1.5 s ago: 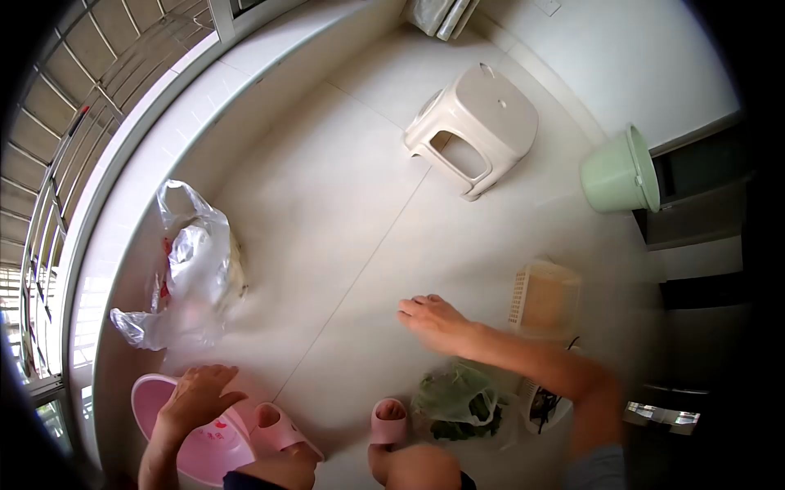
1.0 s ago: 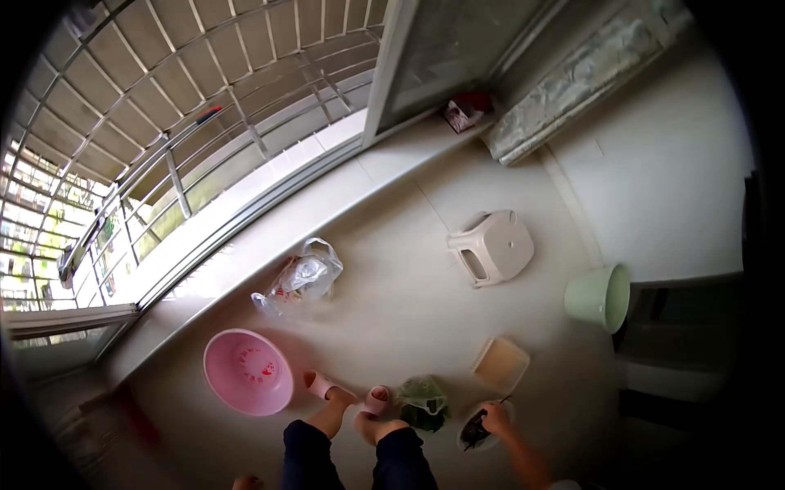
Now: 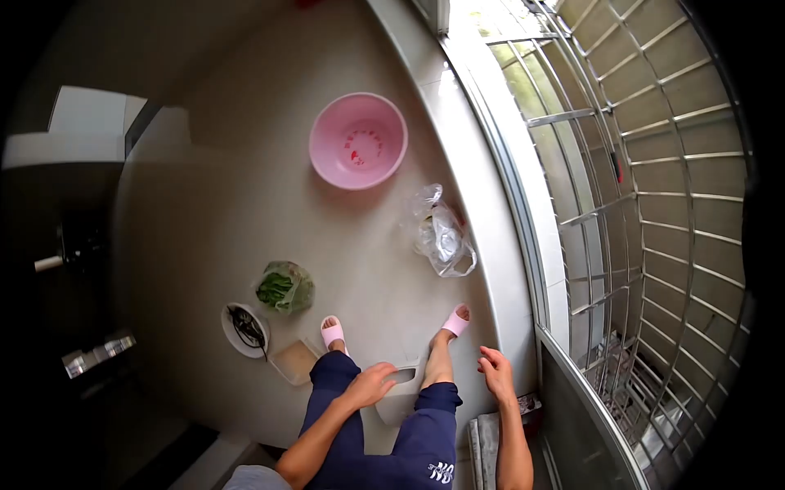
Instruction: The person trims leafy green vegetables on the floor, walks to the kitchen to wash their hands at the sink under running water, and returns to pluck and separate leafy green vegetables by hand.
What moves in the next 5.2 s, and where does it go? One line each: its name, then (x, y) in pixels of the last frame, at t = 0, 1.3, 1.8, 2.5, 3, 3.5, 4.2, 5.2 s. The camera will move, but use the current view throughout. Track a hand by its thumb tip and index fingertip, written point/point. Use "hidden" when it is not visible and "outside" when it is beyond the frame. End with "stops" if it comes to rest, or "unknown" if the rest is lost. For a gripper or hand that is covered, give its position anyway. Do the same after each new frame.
pink plastic basin: (358, 141) (341, 243) (348, 263) (348, 263) (348, 263) (348, 263) (348, 263) (351, 253)
plastic bag of leafy greens: (283, 288) (283, 288) (283, 288) (274, 294) (275, 300) (271, 318) (317, 313) (333, 303)
left hand: (393, 383)/(396, 370) (313, 349)/(306, 338) (313, 377)/(305, 365) (303, 319)/(294, 307) (311, 315)/(307, 311) (290, 316)/(270, 313) (348, 338)/(350, 330) (313, 383)/(311, 380)
right hand: (483, 360)/(482, 350) (371, 274)/(372, 271) (395, 307)/(397, 302) (379, 360)/(375, 352) (375, 359)/(369, 351) (373, 365)/(369, 355) (379, 368)/(373, 357) (379, 281)/(381, 279)

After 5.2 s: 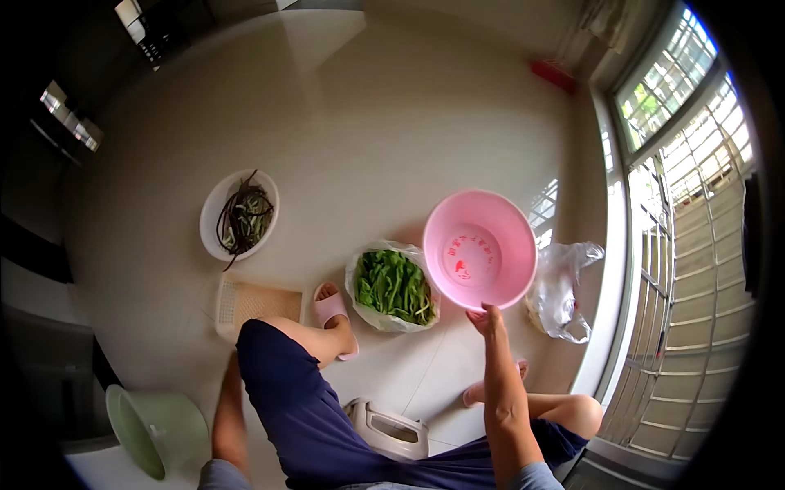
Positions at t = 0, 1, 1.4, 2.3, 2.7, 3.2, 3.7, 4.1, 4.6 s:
pink plastic basin: (480, 250) (493, 200) stops
plastic bag of leafy greens: (394, 287) (445, 297) (455, 298) (461, 303) (458, 318) (462, 318) (460, 315) stops
beige rectangular basket: (259, 309) (268, 310) (309, 283) (323, 260) stops
left hand: (244, 355)/(244, 350) (272, 354)/(266, 346) (271, 309)/(269, 301) (335, 219)/(328, 196) (526, 243)/(524, 222) (484, 320)/(489, 303) (422, 359)/(428, 348) stops
right hand: (484, 300)/(478, 301) (496, 305)/(498, 299) (453, 330)/(463, 319) (452, 356)/(451, 344) (453, 372)/(458, 348) (461, 370)/(459, 363) (465, 339)/(462, 338) (452, 333)/(453, 334) (473, 325)/(475, 325)

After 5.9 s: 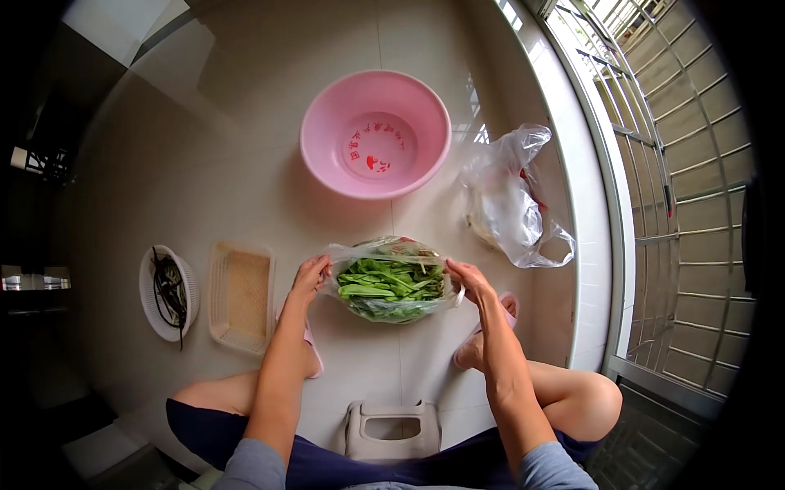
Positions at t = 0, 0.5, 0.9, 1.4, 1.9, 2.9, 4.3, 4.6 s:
left hand: (329, 257)/(331, 266) (344, 260)/(342, 269) (336, 259)/(339, 268) (334, 288)/(324, 282) (327, 305)/(334, 304) (300, 337)/(298, 299) (306, 355)/(309, 321) (306, 355)/(311, 322)
right hand: (448, 259)/(446, 272) (446, 224)/(446, 240) (435, 235)/(432, 251) (439, 286)/(455, 275) (436, 315)/(435, 311) (478, 268)/(485, 247) (536, 219)/(534, 219) (536, 227)/(540, 228)

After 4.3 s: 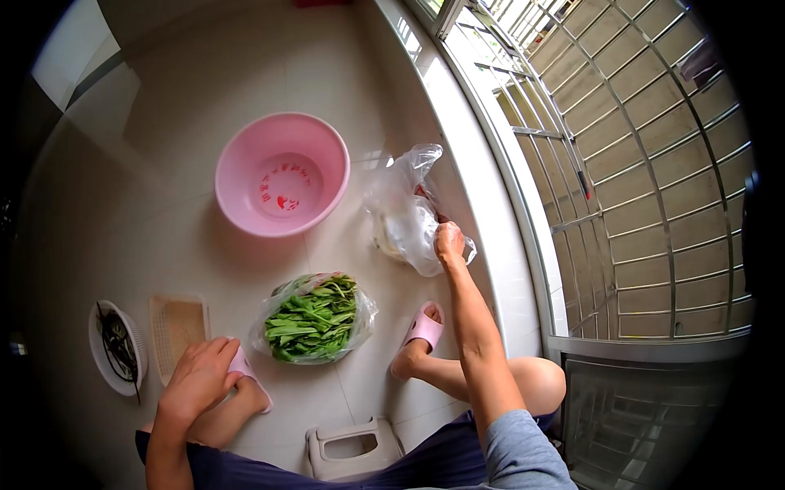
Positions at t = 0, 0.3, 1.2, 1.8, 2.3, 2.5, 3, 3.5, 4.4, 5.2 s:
left hand: (238, 379)/(235, 348) (237, 379)/(236, 348) (236, 377)/(232, 348) (238, 377)/(236, 353) (237, 379)/(232, 355) (236, 380)/(230, 357) (236, 379)/(228, 358) (225, 376)/(218, 354) (198, 380)/(187, 360) (291, 393)/(284, 378)
right hand: (440, 230)/(439, 230) (439, 237)/(443, 237) (440, 245)/(444, 238) (434, 254)/(435, 255) (440, 249)/(443, 248) (449, 237)/(444, 234) (445, 224)/(454, 221) (440, 235)/(437, 224) (328, 326)/(331, 320) (300, 342)/(304, 343)

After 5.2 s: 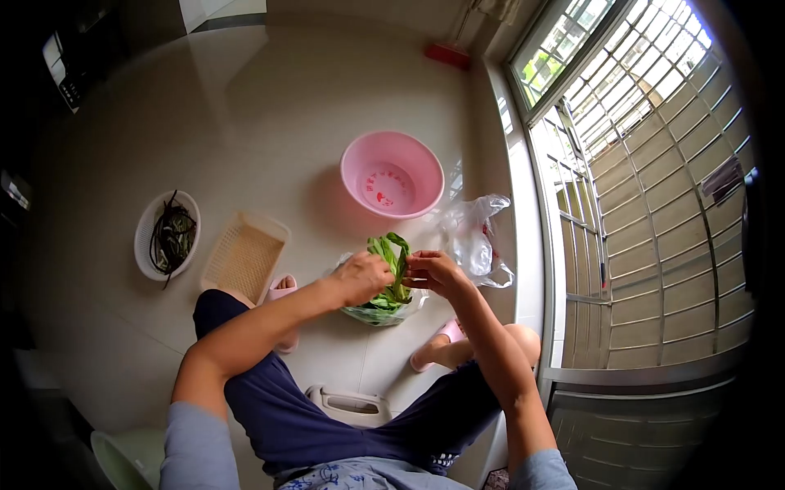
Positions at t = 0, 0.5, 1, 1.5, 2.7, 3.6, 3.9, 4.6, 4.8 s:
leafy green vegetable stalk: (390, 260) (394, 273) (406, 259) (405, 263) (403, 205) (408, 191) (394, 188) (403, 206) (405, 221)
long green leaves: hidden hidden hidden hidden hidden (403, 253) (413, 256) (484, 273) (496, 267)
left hand: (383, 293)/(386, 279) (386, 267)/(381, 261) (378, 225)/(377, 220) (395, 224)/(389, 222) (370, 189)/(365, 190) (369, 183)/(362, 182) (349, 175)/(342, 176) (358, 179)/(354, 180) (360, 182)/(358, 184)
right hand: (409, 259)/(409, 262) (409, 260)/(406, 266) (443, 256)/(436, 251) (407, 255)/(408, 252) (441, 221)/(436, 220) (414, 223)/(408, 226) (435, 228)/(435, 237) (479, 228)/(478, 238) (502, 220)/(497, 229)

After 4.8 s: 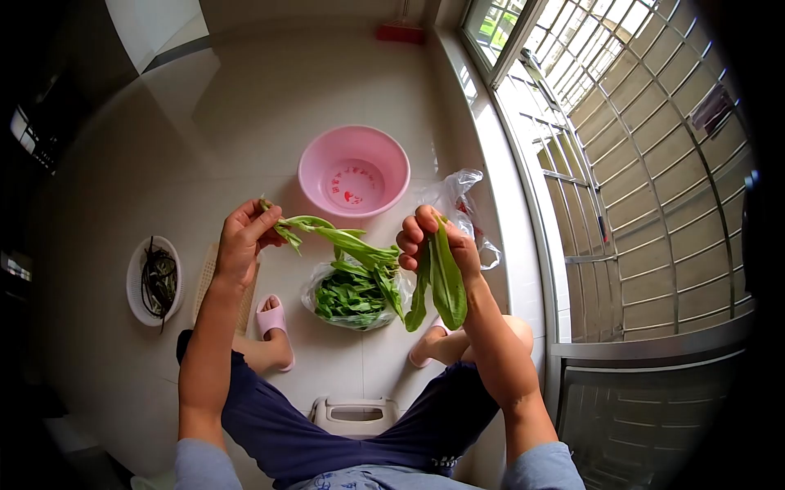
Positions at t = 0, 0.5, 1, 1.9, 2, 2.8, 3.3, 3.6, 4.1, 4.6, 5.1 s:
leafy green vegetable stalk: (334, 238) (328, 282) (340, 307) (323, 330) (321, 337) (398, 258) (451, 240) (446, 251) (281, 274) (153, 232) (189, 242)
long green leaves: (440, 274) (400, 272) (384, 270) (333, 285) (331, 289) (580, 220) (587, 236) (567, 220) (369, 220) (226, 288) (176, 315)
left hand: (274, 209)/(274, 211) (327, 242)/(336, 249) (373, 285)/(368, 279) (342, 263)/(339, 258) (339, 265)/(338, 261) (447, 213)/(443, 210) (481, 201)/(476, 206) (440, 177)/(447, 195) (228, 221)/(251, 242) (117, 242)/(136, 240) (160, 232)/(169, 233)
right hand: (440, 216)/(436, 229) (412, 217)/(406, 224) (394, 222)/(384, 235) (365, 246)/(375, 251) (365, 246)/(374, 254) (569, 219)/(561, 220) (584, 236)/(576, 237) (554, 223)/(549, 219) (374, 225)/(372, 229) (218, 273)/(218, 276) (259, 206)/(257, 202)

